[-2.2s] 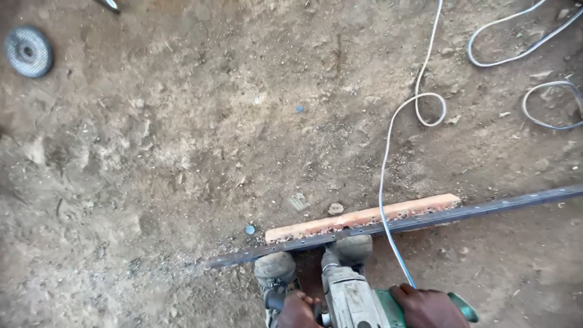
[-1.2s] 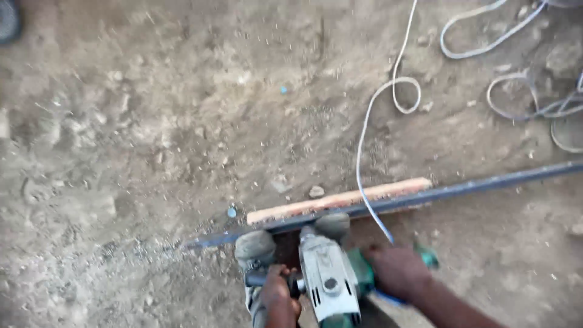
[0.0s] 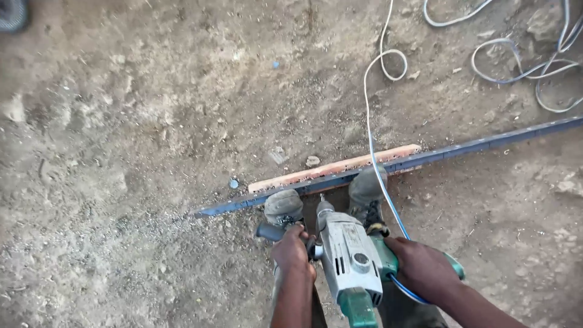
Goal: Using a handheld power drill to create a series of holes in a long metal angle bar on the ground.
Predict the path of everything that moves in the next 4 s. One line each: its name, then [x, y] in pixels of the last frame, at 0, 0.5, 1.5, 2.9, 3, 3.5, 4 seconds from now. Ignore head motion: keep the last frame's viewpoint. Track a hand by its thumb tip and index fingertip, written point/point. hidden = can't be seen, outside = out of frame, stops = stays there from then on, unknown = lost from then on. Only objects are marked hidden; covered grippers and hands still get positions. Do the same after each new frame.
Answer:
grey and green corded power drill: [352, 259] [376, 239] [381, 246] [378, 228] [380, 225] [378, 236] [380, 234]
left hand: [304, 230]/[303, 232] [331, 212]/[332, 215] [336, 215]/[340, 221] [328, 198]/[308, 206] [328, 194]/[309, 200] [321, 200]/[324, 202] [320, 210]/[314, 216]
right hand: [405, 268]/[391, 256] [417, 245]/[406, 232] [418, 256]/[401, 231] [407, 240]/[399, 231] [407, 236]/[403, 228] [409, 241]/[404, 232] [419, 236]/[413, 228]

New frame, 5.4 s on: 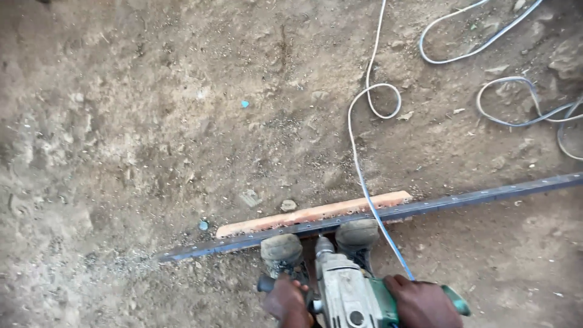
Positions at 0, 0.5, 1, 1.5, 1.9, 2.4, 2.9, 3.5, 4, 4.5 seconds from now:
grey and green corded power drill: [350, 295] [346, 290] [351, 291] [339, 289] [357, 285] [356, 326] [363, 320] [365, 313] [363, 296] [368, 290]
left hand: [283, 275]/[289, 279] [283, 278]/[291, 283] [283, 274]/[292, 281] [280, 270]/[290, 274] [299, 278]/[294, 277] [292, 297]/[301, 301] [304, 283]/[304, 281] [304, 278]/[304, 275] [299, 277]/[303, 280] [301, 285]/[302, 284]
right hand: [394, 303]/[382, 285] [393, 306]/[385, 289] [391, 304]/[384, 287] [397, 309]/[393, 295] [392, 293]/[389, 280] outside/[392, 303] outside/[393, 300] [409, 317]/[401, 306] [415, 308]/[404, 289] [411, 302]/[401, 279]

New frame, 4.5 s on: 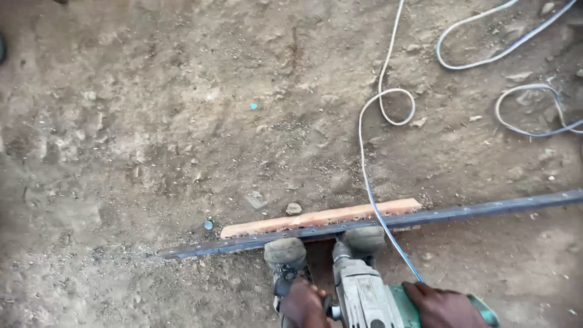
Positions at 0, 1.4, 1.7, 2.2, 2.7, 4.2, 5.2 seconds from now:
grey and green corded power drill: [368, 299] [360, 300] [361, 291] outside outside [427, 319] [422, 305]
left hand: [301, 291]/[303, 289] [302, 287]/[310, 290] [321, 288]/[322, 289] [306, 297]/[308, 304] [304, 312]/[303, 312] [360, 281]/[364, 281] [351, 279]/[353, 279]
right hand: [412, 314]/[403, 290] [410, 305]/[405, 294] [418, 304]/[408, 285] outside/[417, 312] outside outside/[462, 303] [481, 309]/[469, 294]

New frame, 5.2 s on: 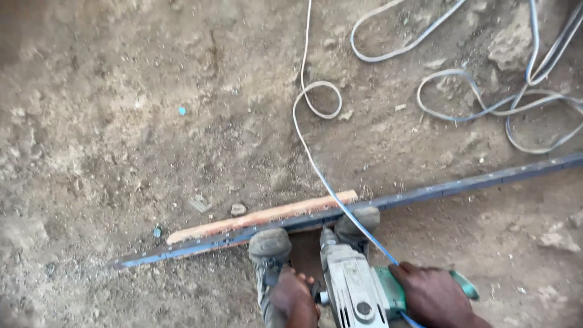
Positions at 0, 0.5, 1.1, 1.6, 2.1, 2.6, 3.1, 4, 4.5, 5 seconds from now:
grey and green corded power drill: [354, 289] [356, 279] [353, 278] [354, 276] [351, 278] [362, 280] [354, 267] [383, 316] hidden hidden
left hand: [291, 269]/[294, 269] [289, 265]/[293, 266] [274, 265]/[290, 260] [290, 272]/[295, 276] [282, 267]/[291, 269] [290, 262]/[298, 266] [297, 263]/[301, 266] [311, 303]/[324, 309] unknown
right hand: [407, 288]/[397, 275] [408, 289]/[395, 275] [409, 283]/[394, 269] [408, 286]/[393, 270] [406, 276]/[394, 267] [408, 284]/[395, 272] [400, 273]/[397, 266] outside/[431, 326] unknown

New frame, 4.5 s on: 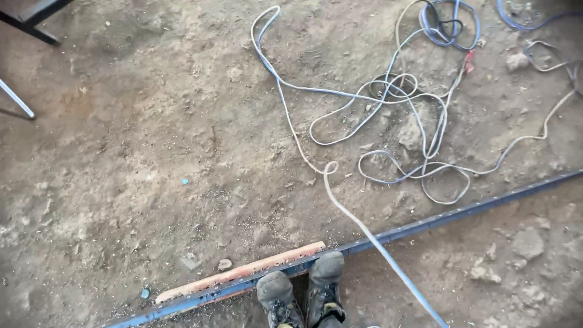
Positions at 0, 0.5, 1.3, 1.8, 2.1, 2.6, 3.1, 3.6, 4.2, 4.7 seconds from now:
grey and green corded power drill: hidden hidden [354, 313] [351, 312] [350, 311] [342, 309] [345, 308] [345, 305] [340, 306] [340, 301]

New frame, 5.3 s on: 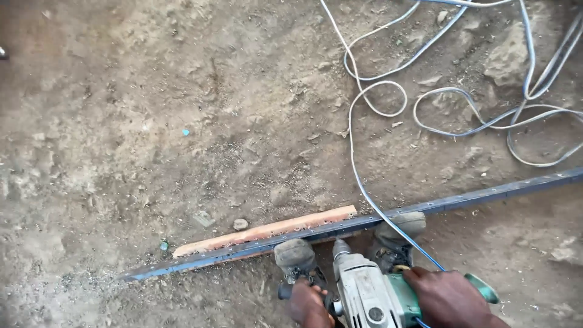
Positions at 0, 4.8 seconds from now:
long blue-grey metal angle bar: [355, 224] [223, 251]
right hand: [418, 294]/[400, 278] [303, 236]/[307, 237]

